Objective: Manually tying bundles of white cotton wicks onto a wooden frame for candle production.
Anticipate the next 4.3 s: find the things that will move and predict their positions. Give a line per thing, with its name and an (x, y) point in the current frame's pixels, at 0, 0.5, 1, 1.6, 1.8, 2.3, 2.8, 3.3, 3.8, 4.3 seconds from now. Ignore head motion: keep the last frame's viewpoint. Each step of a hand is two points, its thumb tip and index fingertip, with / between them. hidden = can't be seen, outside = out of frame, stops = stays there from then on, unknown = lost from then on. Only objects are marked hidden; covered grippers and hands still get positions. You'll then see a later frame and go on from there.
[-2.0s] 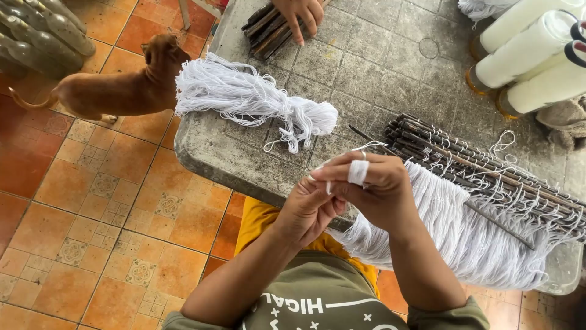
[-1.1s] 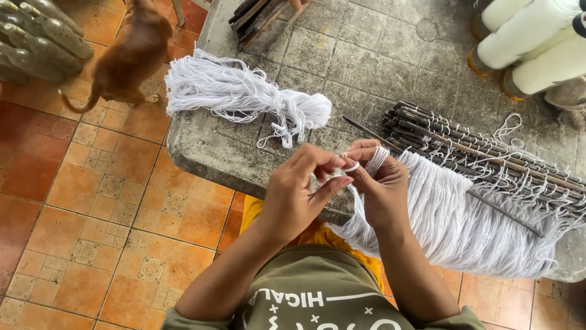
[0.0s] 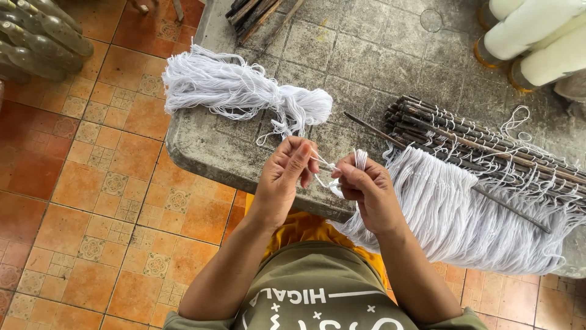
small looped bunch of white wicks: (360, 162) (357, 159) (355, 166) (356, 164) (364, 158) (358, 167) (367, 166) (350, 174) (342, 176) (370, 159)
left hand: (306, 148)/(314, 158) (329, 160)/(327, 166) (328, 156)/(330, 146) (336, 175)/(333, 174) (324, 163)/(321, 162) (323, 163)/(321, 169) (326, 173)/(327, 180) (335, 177)/(329, 179) (337, 172)/(330, 175) (342, 174)/(338, 176)
right hand: (344, 165)/(335, 174) (331, 173)/(326, 163) (367, 152)/(354, 167) (374, 148)/(356, 147) (343, 164)/(341, 154) (325, 173)/(328, 171) (335, 168)/(337, 169) (350, 156)/(333, 166) (350, 154)/(347, 176) (410, 135)/(356, 116)

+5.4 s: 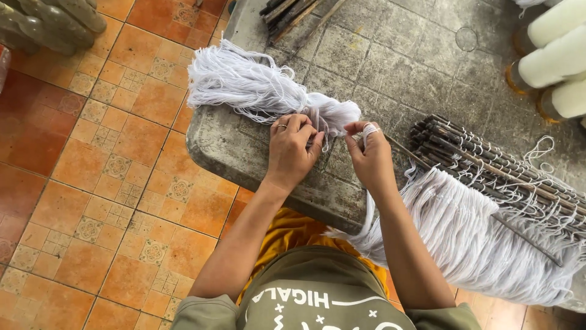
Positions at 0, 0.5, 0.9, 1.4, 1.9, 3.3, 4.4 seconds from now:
small looped bunch of white wicks: (369, 134) (346, 123) (357, 128) (354, 121) (354, 127) (413, 318) (427, 223)
single white cotton wick: hidden hidden hidden hidden hidden (420, 205) (359, 184)
left hand: (322, 135)/(314, 137) (318, 136)/(311, 137) (319, 135)/(326, 119) (317, 136)/(322, 126) (317, 136)/(320, 122) (324, 124)/(329, 109) (381, 249)/(408, 214)
right hand: (350, 139)/(348, 133) (324, 128)/(329, 126) (333, 129)/(335, 131) (338, 121)/(340, 119) (332, 132)/(336, 132) (408, 257)/(419, 252) (398, 250)/(399, 248)

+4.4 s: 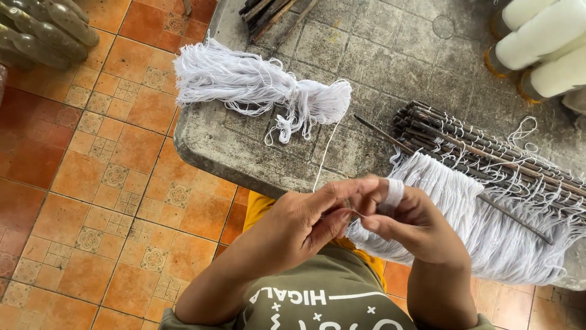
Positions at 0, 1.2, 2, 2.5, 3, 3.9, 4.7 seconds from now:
small looped bunch of white wicks: (393, 194) (478, 151) (338, 171) (360, 174) (352, 170) (355, 165) (354, 178)
single white cotton wick: (325, 160) (353, 163) (364, 155) (328, 165) (334, 169) (330, 171) (271, 144)
left hand: (348, 220)/(369, 184) (272, 176)/(267, 171) (311, 177)/(300, 176) (330, 178)/(327, 168) (330, 173)/(326, 172) (334, 162)/(334, 159) (188, 100)/(196, 97)
right hand: (367, 222)/(368, 220) (452, 146)/(456, 156) (313, 188)/(314, 179) (325, 179)/(327, 173) (330, 174)/(324, 162) (332, 169)/(330, 171) (340, 190)/(336, 187)

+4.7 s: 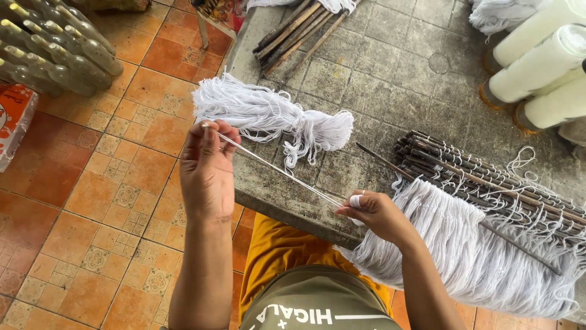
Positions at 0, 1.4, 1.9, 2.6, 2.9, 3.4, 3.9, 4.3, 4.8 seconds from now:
small looped bunch of white wicks: (356, 203) (351, 178) (359, 210) (388, 189) (374, 192) (366, 185) (363, 186) (366, 188) (361, 182)
single white cotton wick: (279, 170) (318, 197) (322, 212) (305, 193) (341, 193) (344, 189) (332, 188) (332, 187) (337, 179)
left hand: (209, 131)/(216, 128) (322, 188)/(324, 187) (332, 217)/(334, 210) (352, 233)/(345, 239) (343, 191)/(337, 192) (341, 188)/(340, 189) (317, 176)/(323, 183) (320, 178)/(324, 185) (330, 189)/(329, 193)
right hand: (343, 213)/(339, 211) (320, 193)/(320, 183) (317, 223)/(318, 216) (356, 182)/(359, 181) (342, 193)/(346, 192) (351, 191)/(348, 195) (346, 191)/(343, 192) (338, 186)/(338, 185) (332, 197)/(333, 189)

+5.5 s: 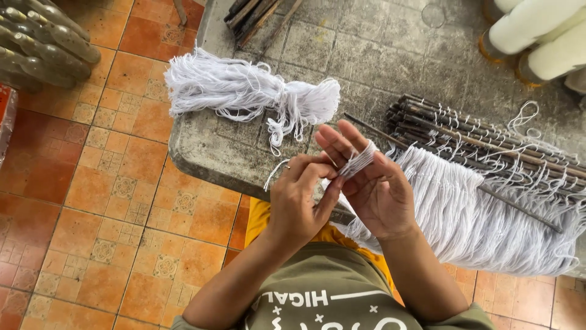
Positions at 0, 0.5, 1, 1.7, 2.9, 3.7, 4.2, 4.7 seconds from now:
small looped bunch of white wicks: (357, 161) (373, 183) (343, 171) (319, 113) (320, 124) (320, 117) (329, 156) (415, 270)
left hand: (342, 180)/(334, 179) (346, 197)/(344, 211) (286, 126)/(294, 117) (282, 124)/(288, 115) (292, 126)/(288, 126) (288, 124)/(285, 125) (294, 124)/(299, 95) (298, 130)/(291, 97)
right hand: (381, 156)/(339, 126) (420, 147)/(388, 138) (338, 160)/(337, 145) (300, 123)/(307, 121) (299, 130)/(301, 129) (302, 119)/(300, 119) (317, 126)/(316, 127) (573, 267)/(557, 276)

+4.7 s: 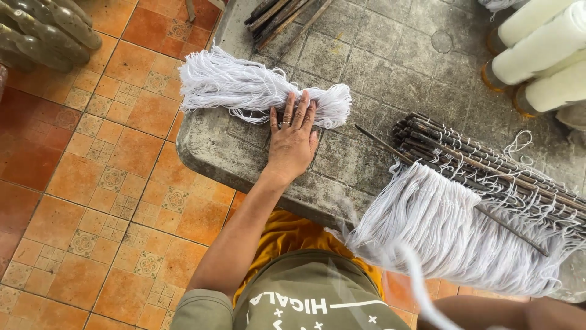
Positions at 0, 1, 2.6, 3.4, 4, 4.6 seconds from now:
small looped bunch of white wicks: (417, 280) (358, 151) (569, 254) (419, 213) (400, 196) (401, 202)
single white cotton wick: (327, 135) (331, 162) (382, 146) (390, 172) (328, 151) (333, 190)
left hand: (317, 133)/(314, 100) (321, 154)/(334, 150) (278, 92)/(280, 89) (341, 174)/(347, 187) (245, 137)/(246, 148) (321, 168)/(318, 162)
right hand: (569, 284)/(554, 292) (342, 158)/(336, 155) (583, 257)/(581, 260) (476, 163)/(467, 162) (446, 157)/(437, 153) (394, 210)/(386, 212)

